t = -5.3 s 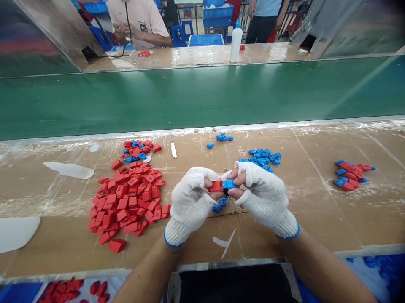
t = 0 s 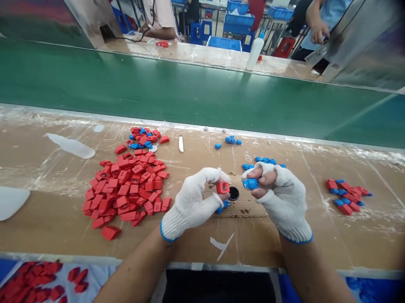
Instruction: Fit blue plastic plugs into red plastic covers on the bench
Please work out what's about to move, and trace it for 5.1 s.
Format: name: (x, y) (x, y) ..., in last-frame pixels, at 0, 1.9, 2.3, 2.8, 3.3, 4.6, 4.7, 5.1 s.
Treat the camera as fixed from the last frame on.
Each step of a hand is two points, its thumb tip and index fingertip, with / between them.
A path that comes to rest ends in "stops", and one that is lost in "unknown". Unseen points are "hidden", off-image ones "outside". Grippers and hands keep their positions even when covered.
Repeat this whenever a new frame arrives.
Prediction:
red plastic cover: (223, 188) (347, 194) hidden hidden hidden hidden hidden hidden
blue plastic plug: (251, 183) (360, 197) hidden hidden hidden hidden hidden hidden
red plastic cover: hidden hidden (170, 168) (208, 173) (206, 173) (205, 169) (205, 169) (224, 189)
blue plastic plug: hidden hidden hidden hidden (295, 175) (241, 182) (247, 180) (253, 185)
left hand: (226, 192)/(225, 188) (158, 176)/(165, 169) (167, 167)/(171, 165) (202, 176)/(210, 176) (199, 176)/(208, 175) (200, 171)/(207, 170) (201, 171)/(207, 171) (228, 195)/(222, 191)
right hand: (248, 188)/(260, 186) (370, 184)/(335, 181) (346, 194)/(343, 205) (308, 180)/(307, 175) (289, 178)/(288, 180) (243, 184)/(247, 188) (247, 182)/(245, 183) (251, 186)/(250, 181)

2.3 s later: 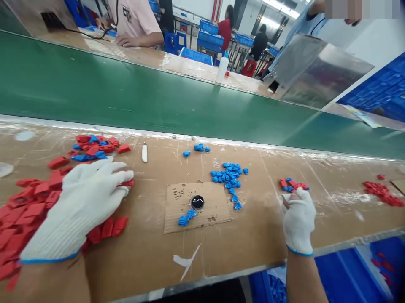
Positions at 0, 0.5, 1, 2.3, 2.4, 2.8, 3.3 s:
red plastic cover: (127, 182) (171, 184) (167, 184) (165, 180) (165, 180) (183, 200) (188, 204)
blue plastic plug: hidden hidden (253, 178) (205, 190) (209, 188) (211, 192) (200, 203)
left hand: (122, 181)/(130, 178) (164, 188)/(173, 187) (160, 189)/(170, 186) (161, 183)/(168, 181) (161, 183)/(168, 181) (188, 206)/(181, 202) (190, 207)/(190, 203)
right hand: (288, 191)/(288, 200) (264, 181)/(264, 176) (249, 181)/(249, 182) (206, 191)/(209, 196) (210, 190)/(207, 190) (209, 193)/(208, 189) (197, 206)/(199, 203)

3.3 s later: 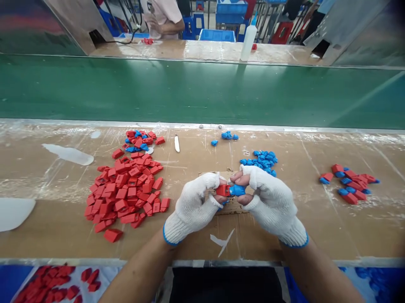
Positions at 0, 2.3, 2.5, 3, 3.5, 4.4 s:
red plastic cover: hidden (172, 160) (171, 160) (180, 160) (184, 162) (186, 164)
blue plastic plug: hidden hidden hidden hidden (244, 190) (232, 182)
left hand: (225, 193)/(225, 190) (179, 167)/(176, 156) (180, 164)/(173, 160) (187, 158)/(180, 156) (190, 162)/(187, 155) (191, 166)/(189, 163)
right hand: (234, 193)/(236, 190) (368, 179)/(368, 175) (402, 186)/(388, 178) (281, 177)/(282, 181) (252, 192)/(252, 201) (236, 185)/(242, 183)

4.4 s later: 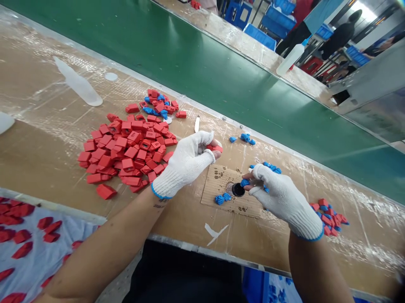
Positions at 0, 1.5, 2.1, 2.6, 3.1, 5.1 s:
red plastic cover: (214, 149) (242, 184) (243, 192) (364, 207) hidden hidden
blue plastic plug: (246, 183) (257, 187) (256, 196) (387, 214) hidden hidden
left hand: (220, 153)/(217, 149) (249, 189)/(243, 181) (260, 199)/(234, 190) (195, 140)/(190, 137) (159, 151)/(162, 142) unknown
right hand: (249, 186)/(257, 187) (254, 190)/(266, 204) (245, 197)/(258, 206) (382, 212)/(354, 209) unknown

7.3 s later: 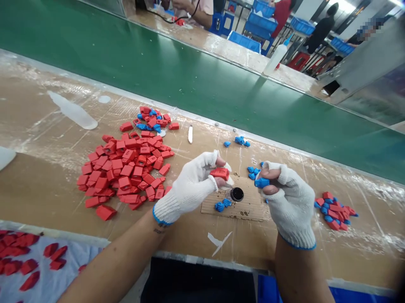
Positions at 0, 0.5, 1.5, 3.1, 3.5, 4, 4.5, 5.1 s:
red plastic cover: (220, 174) (233, 188) (234, 191) hidden hidden hidden hidden hidden
blue plastic plug: (262, 183) (257, 192) (252, 194) hidden hidden hidden hidden hidden
left hand: (230, 180)/(223, 169) (240, 195)/(233, 183) (236, 196)/(227, 196) (152, 135)/(148, 127) unknown
right hand: (261, 182)/(259, 179) (262, 198)/(254, 186) (249, 199)/(252, 192) unknown

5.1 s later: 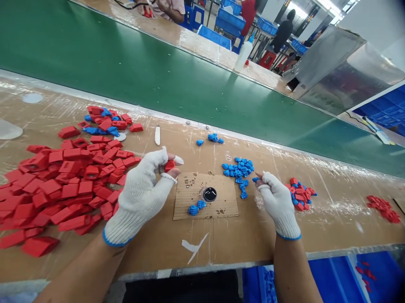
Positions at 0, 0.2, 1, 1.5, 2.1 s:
red plastic cover: (170, 165) (172, 166) (173, 166) (175, 168) (194, 191)
blue plastic plug: (256, 179) (237, 191) (219, 189) (222, 182) (220, 192)
left hand: (177, 168)/(175, 160) (179, 168)/(181, 162) (178, 170)/(177, 165) (183, 176)/(171, 170) (203, 199)/(189, 186)
right hand: (258, 183)/(251, 181) (240, 194)/(236, 196) (223, 189)/(230, 199) (225, 182)/(226, 188) (224, 193)/(218, 186)

